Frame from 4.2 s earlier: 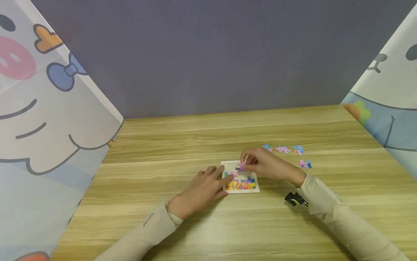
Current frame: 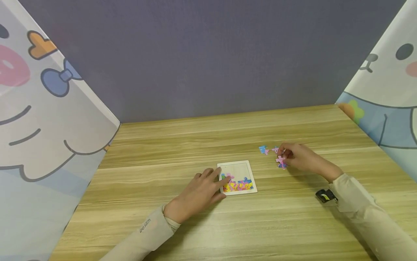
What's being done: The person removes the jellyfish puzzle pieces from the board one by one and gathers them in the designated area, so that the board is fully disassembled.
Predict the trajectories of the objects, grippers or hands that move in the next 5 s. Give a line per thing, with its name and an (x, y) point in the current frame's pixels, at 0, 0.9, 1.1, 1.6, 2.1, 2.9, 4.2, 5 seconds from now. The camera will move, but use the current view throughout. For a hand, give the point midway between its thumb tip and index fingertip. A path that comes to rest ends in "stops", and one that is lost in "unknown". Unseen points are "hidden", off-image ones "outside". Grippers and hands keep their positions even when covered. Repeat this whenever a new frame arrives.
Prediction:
right hand: (285, 161) (282, 159) (274, 158) (245, 159) (224, 169) (226, 178) (227, 178) (227, 174)

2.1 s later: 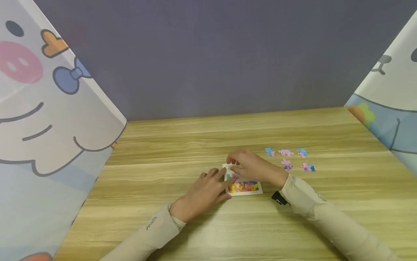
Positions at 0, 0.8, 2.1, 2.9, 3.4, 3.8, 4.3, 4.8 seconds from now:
green and pink puzzle piece: (232, 178) (232, 178) (232, 177) (234, 174) (240, 167) (252, 163) (267, 157) (270, 160)
right hand: (230, 169) (231, 178) (232, 178) (232, 175) (238, 168) (252, 164) (268, 159) (271, 160)

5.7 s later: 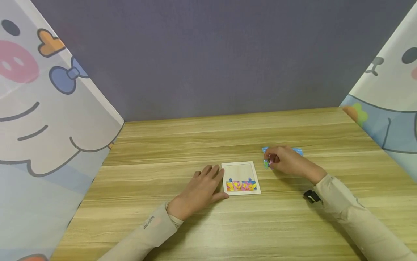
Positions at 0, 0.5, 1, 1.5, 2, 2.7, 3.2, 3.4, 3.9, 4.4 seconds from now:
blue and yellow corner puzzle piece: (251, 186) (251, 186) (251, 186) (251, 186) (251, 186) (253, 183) (253, 182) (254, 182) (260, 172) (276, 165)
left hand: (226, 186) (226, 186) (226, 187) (227, 186) (227, 186) (239, 203) stops
right hand: (270, 166) (270, 165) (263, 162) (247, 172) (247, 187) (250, 190) (250, 190) (251, 189) (259, 172) (276, 166)

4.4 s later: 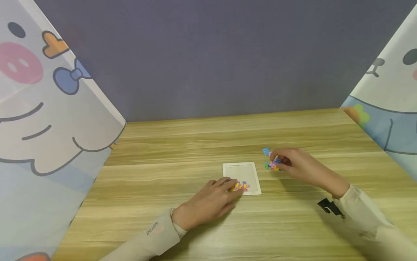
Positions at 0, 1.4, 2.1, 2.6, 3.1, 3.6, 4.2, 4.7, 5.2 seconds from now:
blue and yellow corner puzzle piece: (276, 165) (310, 177) stops
right hand: (276, 167) (313, 179) (313, 182) (312, 175) (292, 168) (260, 165) (242, 186) (244, 190) (245, 190)

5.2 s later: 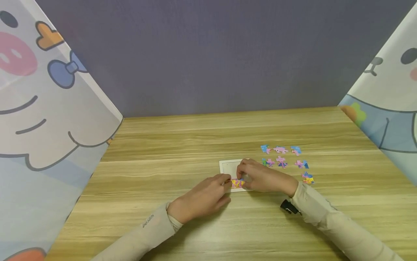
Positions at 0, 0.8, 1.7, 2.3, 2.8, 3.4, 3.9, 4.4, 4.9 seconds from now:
yellow and pink edge puzzle piece: (238, 183) (238, 183) (239, 181) (246, 167) (245, 165) (268, 154) (283, 169) (285, 176) (286, 178)
right hand: (243, 187) (243, 187) (243, 184) (249, 170) (248, 165) (272, 154) (289, 168) (291, 176) (291, 178)

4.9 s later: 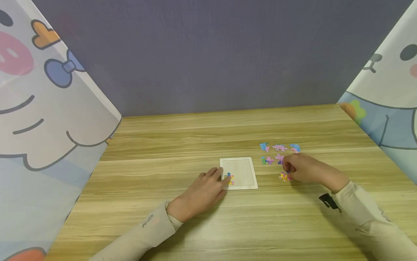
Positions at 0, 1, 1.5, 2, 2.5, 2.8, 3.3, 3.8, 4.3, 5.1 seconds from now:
yellow corner puzzle piece with blue tab: (231, 179) (231, 179) (231, 179) (230, 178) (232, 177) (231, 179) (231, 181) (230, 181) (232, 175) (244, 171)
right hand: (291, 176) (225, 174) (228, 182) (232, 179) (234, 180) (233, 183) (234, 184) (231, 180) (232, 175) (247, 172)

